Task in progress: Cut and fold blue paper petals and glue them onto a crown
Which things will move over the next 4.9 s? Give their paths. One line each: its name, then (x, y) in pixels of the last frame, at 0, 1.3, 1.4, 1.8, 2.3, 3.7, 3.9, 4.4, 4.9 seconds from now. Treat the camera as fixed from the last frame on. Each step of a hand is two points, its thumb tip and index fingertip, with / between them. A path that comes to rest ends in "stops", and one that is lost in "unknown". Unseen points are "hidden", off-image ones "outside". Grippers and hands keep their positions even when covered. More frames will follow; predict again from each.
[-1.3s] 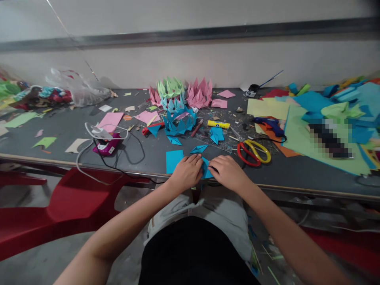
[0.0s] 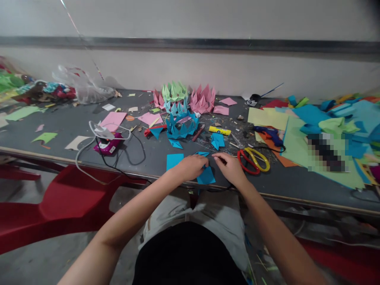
blue paper being folded into a petal: (205, 175) (206, 161) (204, 162) (202, 161) (202, 168) stops
left hand: (201, 166)/(207, 166) (203, 165)/(198, 160) (204, 162)/(196, 162) (205, 166)/(197, 160) (197, 162)/(193, 165) (196, 168)/(198, 166) (197, 168)/(200, 165) stops
right hand: (216, 157)/(211, 158) (215, 160)/(214, 163) (211, 161)/(212, 161) (209, 156)/(208, 158) (206, 161)/(207, 164) (204, 166)/(199, 166) stops

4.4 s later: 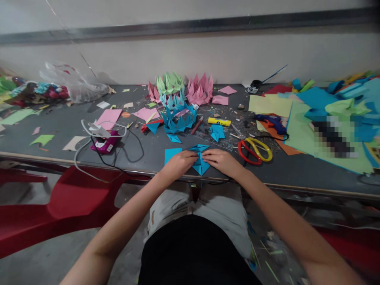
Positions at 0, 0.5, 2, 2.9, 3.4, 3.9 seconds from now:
left hand: (195, 161)/(200, 161) (196, 162)/(200, 162) (197, 163)/(200, 158) (200, 167)/(202, 159) (192, 172)/(194, 162) (196, 158)/(199, 151)
right hand: (205, 160)/(199, 162) (204, 160)/(199, 162) (202, 155)/(202, 161) (205, 155)/(198, 154) (203, 158)/(198, 153) (206, 165)/(209, 161)

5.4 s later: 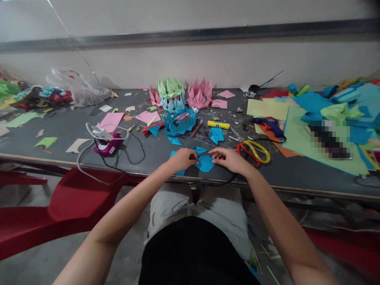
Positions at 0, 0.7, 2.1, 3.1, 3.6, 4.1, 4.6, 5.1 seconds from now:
flat blue paper square: (176, 162) (179, 155) (183, 184) (168, 154) stops
left hand: (198, 163)/(196, 162) (192, 167)/(199, 165) (192, 176)/(202, 169) (199, 162)/(200, 161) (197, 162)/(198, 154) (197, 163)/(196, 162) (193, 163)/(197, 164) (194, 163)/(196, 164)
right hand: (212, 162)/(207, 155) (215, 167)/(206, 167) (217, 171)/(210, 170) (202, 161)/(199, 159) (198, 156)/(194, 152) (199, 162)/(198, 161) (202, 164)/(200, 164) (205, 161)/(203, 158)

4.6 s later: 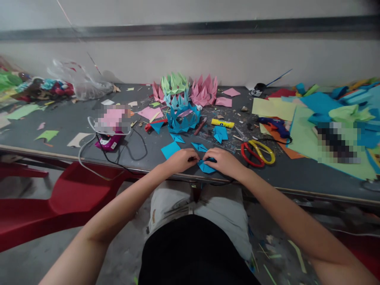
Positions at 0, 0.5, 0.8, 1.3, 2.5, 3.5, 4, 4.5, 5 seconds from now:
blue paper being folded into a petal: (207, 165) (208, 164) (207, 165) (206, 166) (206, 167) (207, 158) stops
left hand: (196, 161)/(200, 162) (196, 162)/(198, 163) (196, 162)/(198, 163) (196, 161)/(199, 162) (200, 174)/(201, 164) (204, 166)/(200, 166) stops
right hand: (204, 163)/(203, 162) (208, 159)/(206, 157) (207, 160)/(200, 159) (206, 162)/(201, 163) (206, 163)/(201, 163) (207, 169)/(204, 164) (210, 164)/(209, 165) (210, 161)/(210, 164) (205, 158)/(208, 159)

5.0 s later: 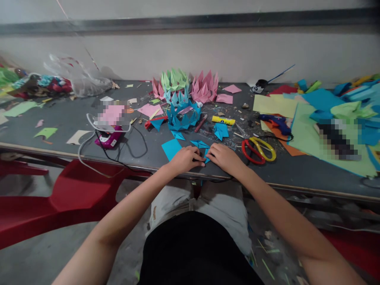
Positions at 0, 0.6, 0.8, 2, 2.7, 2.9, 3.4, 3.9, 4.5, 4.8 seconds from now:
left hand: (204, 165)/(205, 161) (203, 166)/(208, 164) (202, 168)/(207, 166) (206, 174)/(209, 165) (205, 172)/(209, 166) (203, 176)/(208, 167) (207, 155)/(210, 150) (210, 152)/(211, 145) (203, 158)/(204, 158) (202, 160)/(203, 159)
right hand: (206, 156)/(208, 156) (206, 156)/(209, 156) (206, 156)/(209, 156) (208, 156)/(208, 156) (219, 157)/(215, 160) (219, 158)/(215, 160) (215, 157)/(217, 162) (215, 151)/(214, 150) (211, 156)/(204, 155) (211, 157)/(205, 158)

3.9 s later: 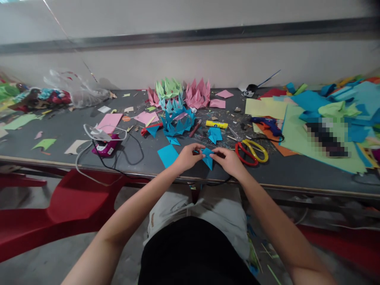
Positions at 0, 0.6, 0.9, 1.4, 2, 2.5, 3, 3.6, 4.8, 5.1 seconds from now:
blue paper being folded into a petal: (207, 158) (205, 162) (204, 164) (204, 165) (206, 165) (207, 164) stops
left hand: (205, 156)/(206, 150) (199, 163)/(199, 163) (198, 164)/(199, 163) (196, 164)/(199, 166) (202, 171)/(201, 167) (203, 175)/(203, 165) (206, 169)/(204, 166) (203, 170)/(204, 166) (204, 179)/(205, 172) (203, 177)/(205, 172)
right hand: (210, 155)/(208, 154) (206, 160)/(199, 160) (206, 161)/(200, 163) (207, 162)/(201, 165) (207, 162)/(202, 164) (214, 159)/(207, 160) (210, 167)/(206, 168) (206, 163)/(207, 165) stops

